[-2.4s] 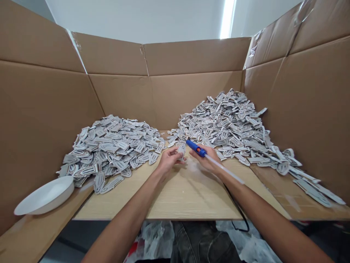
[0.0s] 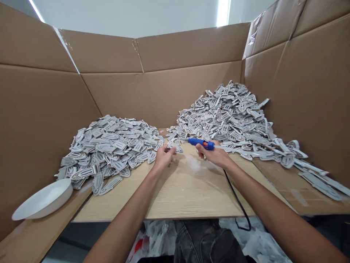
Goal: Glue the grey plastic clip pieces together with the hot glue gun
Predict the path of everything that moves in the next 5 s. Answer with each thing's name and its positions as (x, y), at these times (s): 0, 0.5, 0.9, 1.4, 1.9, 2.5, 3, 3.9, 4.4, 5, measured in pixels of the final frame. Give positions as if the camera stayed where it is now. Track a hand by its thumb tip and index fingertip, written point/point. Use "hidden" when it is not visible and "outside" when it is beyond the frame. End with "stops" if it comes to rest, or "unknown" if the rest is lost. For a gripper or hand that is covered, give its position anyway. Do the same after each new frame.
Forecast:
blue hot glue gun: (202, 144) (197, 148) (197, 148) (197, 148) (193, 153) (206, 141) (207, 141) (205, 145) (205, 145) (203, 148)
grey plastic clip piece: (177, 148) (180, 152) (181, 154) (181, 153) (181, 152) (166, 140) (169, 139) hidden hidden hidden
grey plastic clip piece: hidden hidden hidden hidden hidden (201, 154) (201, 154) (201, 154) (201, 154) (196, 158)
left hand: (178, 147)/(175, 149) (183, 149)/(180, 150) (183, 150)/(181, 151) (183, 150)/(181, 150) (182, 150)/(179, 152) (166, 136)/(164, 139) (170, 143)/(167, 139) (180, 152)/(182, 151) (184, 155)/(187, 154) (194, 162)/(193, 159)
right hand: (194, 143)/(200, 156) (190, 149)/(198, 163) (189, 149)/(200, 164) (189, 149)/(202, 164) (184, 157)/(192, 161) (197, 141)/(207, 152) (199, 140)/(206, 151) (207, 154)/(206, 152) (204, 153)/(203, 151) (201, 157)/(201, 156)

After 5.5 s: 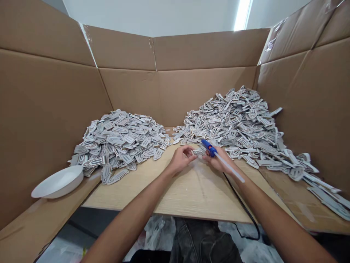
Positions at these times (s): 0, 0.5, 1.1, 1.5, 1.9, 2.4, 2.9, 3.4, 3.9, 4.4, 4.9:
blue hot glue gun: (209, 148) (198, 157) (199, 156) (200, 156) (209, 147) (212, 144) (211, 143) (208, 146) (206, 147) (206, 148) (210, 144)
grey plastic clip piece: (198, 153) (182, 150) (185, 150) (186, 149) (188, 150) (193, 151) (194, 151) (194, 152) (193, 152) (195, 153) (187, 148)
left hand: (198, 157)/(196, 154) (181, 147)/(179, 149) (184, 151)/(181, 150) (184, 152)/(182, 145) (189, 152)/(185, 145) (194, 153)/(191, 145) (197, 155)/(197, 147) (197, 154)/(197, 148) (199, 154)/(197, 149) (203, 154)/(197, 150) (194, 149)/(188, 150)
right hand: (203, 158)/(206, 158) (197, 167)/(197, 162) (199, 168)/(198, 163) (201, 168)/(200, 162) (202, 157)/(203, 157) (202, 151)/(204, 154) (201, 149)/(203, 151) (201, 150)/(203, 153) (201, 151)/(203, 154) (203, 153)/(205, 154) (201, 145)/(204, 152)

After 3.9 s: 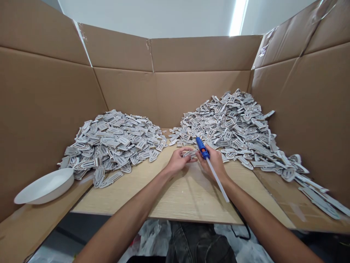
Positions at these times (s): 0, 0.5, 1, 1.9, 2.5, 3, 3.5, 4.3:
blue hot glue gun: (202, 148) (202, 149) (206, 146) (203, 151) (203, 150) (199, 155) (212, 149) (205, 151)
grey plastic clip piece: (189, 154) (191, 155) (183, 150) (186, 151) (187, 151) (184, 152) (180, 147) (188, 153)
left hand: (195, 155)/(193, 150) (199, 156)/(194, 151) (191, 151)/(185, 151) (195, 156)/(194, 153) (195, 156)/(193, 153) (194, 153)/(190, 152) (185, 151)/(179, 148) (188, 151)/(186, 153)
right hand: (197, 152)/(200, 155) (199, 154)/(201, 156) (197, 147)/(201, 153) (199, 147)/(199, 164) (199, 147)/(205, 165) (193, 154)/(200, 163) (204, 146)/(209, 156) (200, 147)/(204, 164)

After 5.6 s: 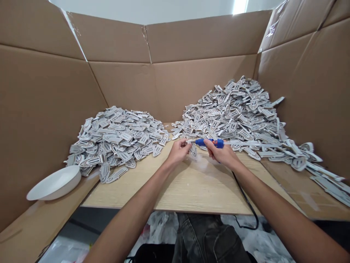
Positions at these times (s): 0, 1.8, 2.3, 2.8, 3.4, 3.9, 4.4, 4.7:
blue hot glue gun: (209, 143) (216, 140) (214, 141) (210, 139) (201, 151) (209, 141) stops
grey plastic clip piece: (192, 149) (168, 134) hidden hidden hidden hidden hidden hidden
grey plastic clip piece: (203, 145) (203, 145) (203, 145) (199, 144) (183, 142) (184, 143) (190, 144) (193, 146)
left hand: (193, 144)/(192, 147) (175, 136)/(171, 133) (183, 147)/(184, 146) (190, 144)/(191, 143) (183, 144)/(181, 144) (190, 143)/(182, 143) (197, 147)/(192, 141) (198, 147)/(195, 143)
right hand: (203, 140)/(211, 156) (209, 137)/(215, 150) (208, 148)/(212, 147) (202, 148)/(205, 146) (202, 161)/(201, 158) (200, 148)/(204, 149) stops

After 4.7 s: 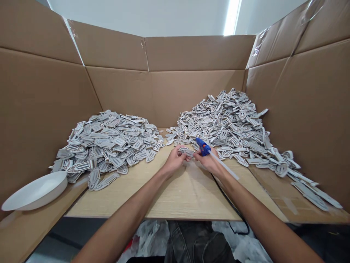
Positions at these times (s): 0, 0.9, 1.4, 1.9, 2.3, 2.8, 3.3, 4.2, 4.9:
blue hot glue gun: (203, 147) (203, 149) (202, 148) (200, 149) (200, 147) (200, 152) (200, 152) (199, 153) (206, 149)
left hand: (191, 153)/(188, 150) (195, 154)/(189, 153) (188, 150)/(184, 149) (193, 154)/(184, 150) (188, 153)/(181, 149) (186, 157)/(184, 151) (190, 158)/(185, 153) (188, 158)/(184, 152) (185, 153)/(182, 153)
right hand: (194, 154)/(197, 156) (193, 155)/(200, 156) (192, 154)/(195, 155) (190, 154)/(194, 157) (193, 149)/(195, 154) (196, 145)/(197, 162) (196, 146)/(201, 162) (194, 148)/(201, 162) (200, 145)/(206, 157)

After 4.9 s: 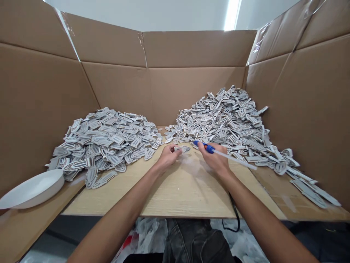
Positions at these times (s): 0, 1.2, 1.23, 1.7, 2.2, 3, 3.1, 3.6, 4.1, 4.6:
left hand: (184, 150)/(181, 151) (184, 149)/(182, 154) (185, 149)/(182, 154) (186, 150)/(183, 155) (187, 149)/(183, 155) (187, 150)/(184, 156) (188, 149)/(184, 156) (187, 151)/(183, 158) (186, 150)/(183, 156) (181, 155)/(180, 157)
right hand: (199, 142)/(205, 155) (199, 142)/(200, 157) (199, 142)/(201, 157) (198, 142)/(201, 157) (197, 142)/(200, 157) (198, 143)/(202, 156) (197, 143)/(202, 156) (194, 148)/(202, 159) (201, 143)/(208, 154) (202, 140)/(206, 154)

